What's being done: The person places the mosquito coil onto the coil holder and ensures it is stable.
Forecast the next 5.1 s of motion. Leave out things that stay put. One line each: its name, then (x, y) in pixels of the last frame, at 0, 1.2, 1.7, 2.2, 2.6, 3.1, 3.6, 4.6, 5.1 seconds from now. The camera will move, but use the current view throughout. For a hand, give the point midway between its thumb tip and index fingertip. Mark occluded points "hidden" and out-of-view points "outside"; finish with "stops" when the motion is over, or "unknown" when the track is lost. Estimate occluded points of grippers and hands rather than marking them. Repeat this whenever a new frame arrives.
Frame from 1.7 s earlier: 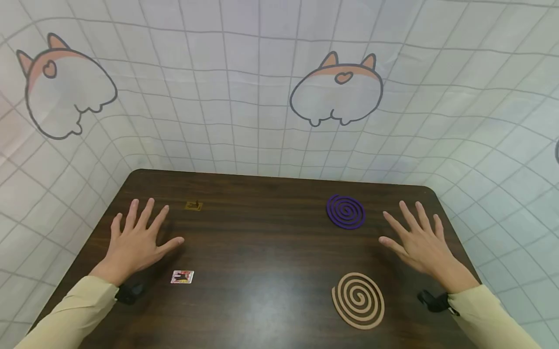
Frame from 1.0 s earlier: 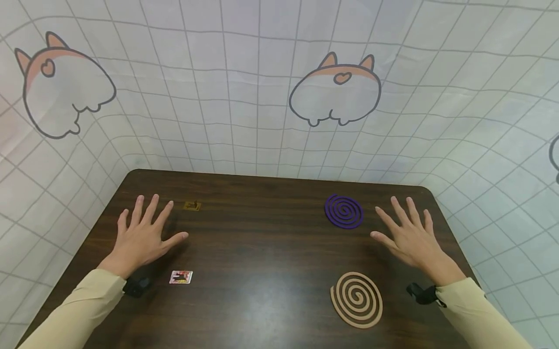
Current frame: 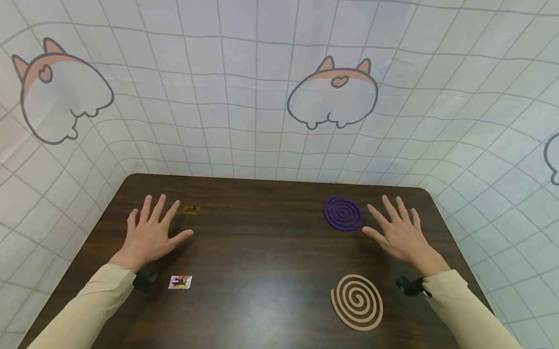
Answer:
left hand: (188, 215) (196, 219) (197, 222) (199, 226) stops
right hand: (362, 215) (360, 202) (358, 205) (352, 210) stops

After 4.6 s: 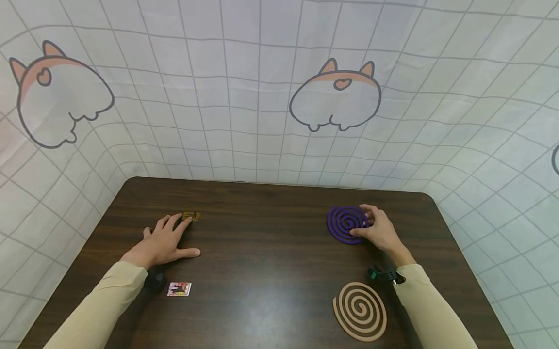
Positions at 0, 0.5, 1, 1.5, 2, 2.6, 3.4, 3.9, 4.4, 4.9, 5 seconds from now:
purple mosquito coil: (347, 224) (346, 223) (345, 224) (345, 227) (343, 232) (344, 232) (344, 232) (344, 232) (336, 228) (329, 225) (327, 224)
right hand: (351, 217) (352, 216) (352, 214) (347, 219) (345, 224) (345, 223) (346, 222) (347, 223) (338, 220) (332, 216) (331, 215)

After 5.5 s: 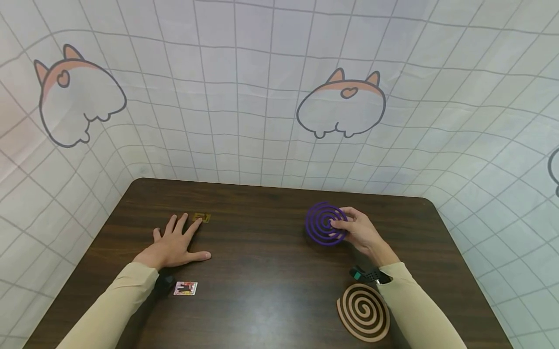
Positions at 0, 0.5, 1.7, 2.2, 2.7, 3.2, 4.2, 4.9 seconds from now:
purple mosquito coil: (327, 224) (319, 221) (305, 217) (298, 217) (289, 219) (279, 220) (261, 221) (253, 220)
right hand: (330, 215) (323, 213) (308, 211) (302, 211) (295, 213) (283, 214) (267, 215) (259, 215)

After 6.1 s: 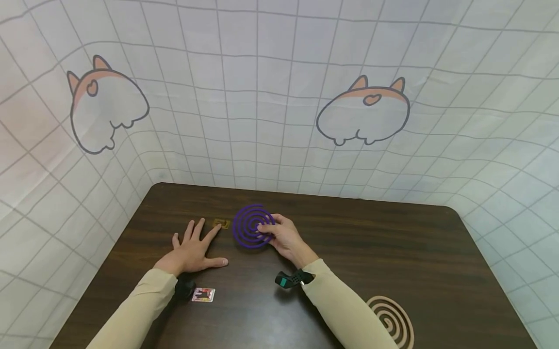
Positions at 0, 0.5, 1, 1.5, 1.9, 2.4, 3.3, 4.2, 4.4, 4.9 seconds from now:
purple mosquito coil: (253, 226) (246, 226) (239, 222) (232, 219) (231, 217) (228, 216) (222, 218) stops
right hand: (261, 221) (253, 221) (247, 217) (239, 214) (239, 214) (235, 212) stops

